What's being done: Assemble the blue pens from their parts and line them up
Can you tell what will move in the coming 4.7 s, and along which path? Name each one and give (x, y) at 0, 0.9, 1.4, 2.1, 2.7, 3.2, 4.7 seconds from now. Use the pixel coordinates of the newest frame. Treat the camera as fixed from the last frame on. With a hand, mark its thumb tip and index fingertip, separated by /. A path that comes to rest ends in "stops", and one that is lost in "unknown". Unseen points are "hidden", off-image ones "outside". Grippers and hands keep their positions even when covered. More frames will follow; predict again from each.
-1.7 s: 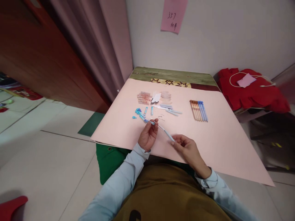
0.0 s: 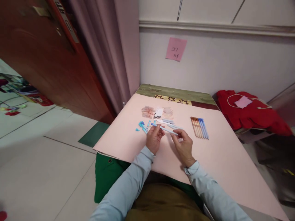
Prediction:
light blue pen barrel: (171, 132) (166, 132) (168, 135) (169, 135) (168, 137) (165, 136) (168, 132)
left hand: (160, 126)/(160, 126) (161, 126)/(162, 128) (160, 126)/(160, 129) (161, 128)/(162, 130) (162, 128)/(163, 131) (162, 128)/(162, 131) (150, 118)/(150, 116)
right hand: (173, 135)/(174, 133) (171, 135)/(171, 136) (169, 137)/(171, 135) (168, 137)/(170, 136) (166, 138)/(169, 136) (168, 138)/(167, 139) (171, 135)/(170, 134)

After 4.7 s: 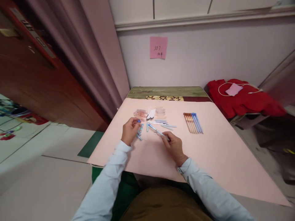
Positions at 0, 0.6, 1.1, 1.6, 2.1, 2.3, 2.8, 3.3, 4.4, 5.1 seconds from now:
light blue pen barrel: (160, 134) (161, 136) (162, 137) (158, 138) (157, 139) (160, 137) (202, 122) (200, 126) (201, 125) (202, 127)
blue pen upper section with refill: (152, 128) (152, 131) (153, 133) (151, 133) (152, 133) (153, 128) (200, 115) (198, 118) stops
small blue pen topper: (139, 121) (146, 130) (146, 130) (145, 129) (147, 128) (149, 124) (199, 110) (197, 113) stops
left hand: (140, 123)/(140, 120) (149, 132)/(145, 130) (146, 133)/(146, 129) (144, 133)/(144, 127) (146, 135)/(145, 125) (148, 134)/(143, 124) (157, 144)/(158, 135) (154, 140)/(154, 132) (154, 140)/(156, 133) (154, 140)/(156, 136)
right hand: (163, 137)/(163, 135) (165, 138)/(164, 136) (165, 138)/(165, 136) (163, 140)/(162, 138) (161, 141)/(160, 138) (162, 139)/(161, 137) (205, 125)/(205, 125) (204, 124)/(204, 124) (205, 125)/(204, 125) (206, 125)/(205, 125)

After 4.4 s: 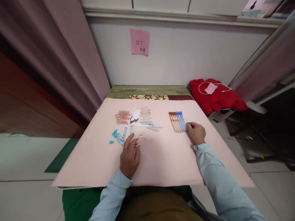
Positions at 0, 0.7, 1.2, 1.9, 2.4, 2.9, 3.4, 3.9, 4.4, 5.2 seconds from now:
short light blue pen tube: (124, 132) (124, 132) (124, 132) (124, 132) (126, 132) (124, 128) (136, 148) (133, 150) (133, 149) (135, 147)
left hand: (138, 147)/(139, 139) (138, 147)/(140, 141) (151, 159)/(148, 161) (115, 144)/(114, 142) (124, 134)/(123, 135) (124, 132)/(123, 135) (135, 149)/(138, 146) (132, 150)/(135, 149) (133, 150)/(135, 148) (135, 147)/(136, 145)
right hand: (189, 124)/(188, 124) (189, 124)/(188, 124) (164, 130)/(162, 129) (149, 134)/(148, 135) (149, 134)/(148, 135) (149, 133)/(148, 134) (149, 134)/(148, 134) (150, 135)/(149, 134) (148, 135)/(147, 132) (144, 132)/(144, 134)

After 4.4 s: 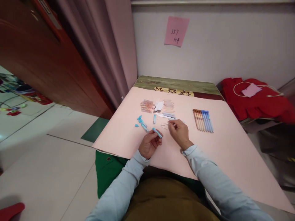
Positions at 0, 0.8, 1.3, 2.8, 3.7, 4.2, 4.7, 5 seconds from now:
short light blue pen tube: (158, 133) (159, 132) (152, 128) (154, 131) (160, 135) (169, 131) (168, 134) (172, 132)
thin translucent pen plunger: hidden hidden (164, 130) hidden (166, 137) (171, 134) (176, 131) (179, 129)
left hand: (159, 133)/(159, 133) (160, 132)/(161, 131) (151, 128)/(153, 127) (154, 130)/(154, 133) (161, 136)/(162, 134) (161, 135)/(164, 133) (163, 136)/(164, 138) (158, 131)/(165, 136)
right hand: (171, 124)/(169, 122) (166, 121)/(166, 123) (167, 133)/(166, 133) (152, 133)/(155, 127) (162, 138)/(161, 134) (171, 132)/(173, 131) (168, 136)/(169, 133) (172, 132)/(173, 132)

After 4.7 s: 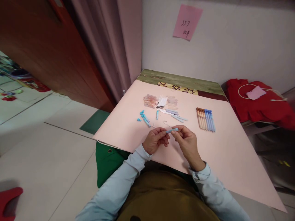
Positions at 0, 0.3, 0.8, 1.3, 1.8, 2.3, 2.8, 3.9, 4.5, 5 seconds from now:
short light blue pen tube: (171, 130) (176, 129) (171, 131) (171, 131) (169, 133) (168, 135) (165, 134) stops
left hand: (167, 132)/(167, 133) (162, 126)/(168, 132) (168, 134)/(167, 132) (167, 133)/(166, 132) (168, 135)/(166, 130) (170, 139)/(167, 134) (166, 133)/(161, 129) (169, 134)/(165, 126) (168, 136)/(166, 130) (166, 132)/(162, 126)
right hand: (172, 132)/(173, 129) (177, 128)/(176, 128) (171, 133)/(172, 128) (173, 136)/(180, 121) (172, 135)/(170, 133) (168, 138)/(166, 135) (169, 138)/(164, 137) (171, 136)/(168, 132) (169, 138)/(167, 137) (169, 137)/(167, 136)

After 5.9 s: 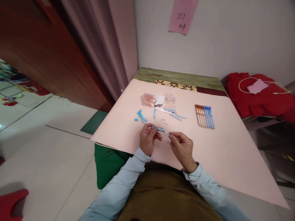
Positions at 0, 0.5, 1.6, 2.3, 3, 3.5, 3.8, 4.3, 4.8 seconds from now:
short light blue pen tube: (158, 129) (156, 129) (157, 129) (154, 128) (167, 142) (167, 148) (166, 149) (149, 125) (153, 126)
thin translucent pen plunger: (167, 133) (170, 136) (175, 130) (167, 121) (167, 121) hidden hidden hidden hidden
small pale plastic pen insert: hidden hidden (150, 125) (150, 125) (150, 125) (150, 125) (148, 123) (168, 120) (162, 123)
left hand: (157, 127)/(154, 126) (153, 125)/(153, 126) (155, 128)/(155, 126) (153, 128)/(154, 124) (167, 141)/(168, 137) (166, 146)/(167, 145) (165, 148)/(166, 146) (149, 123)/(149, 123) (151, 123)/(154, 122)
right hand: (170, 137)/(170, 134) (175, 135)/(174, 138) (180, 133)/(179, 131) (170, 121)/(169, 120) (170, 122)/(170, 122) (162, 124)/(161, 122) (148, 125)/(146, 124) (173, 122)/(171, 120) (165, 124)/(164, 125)

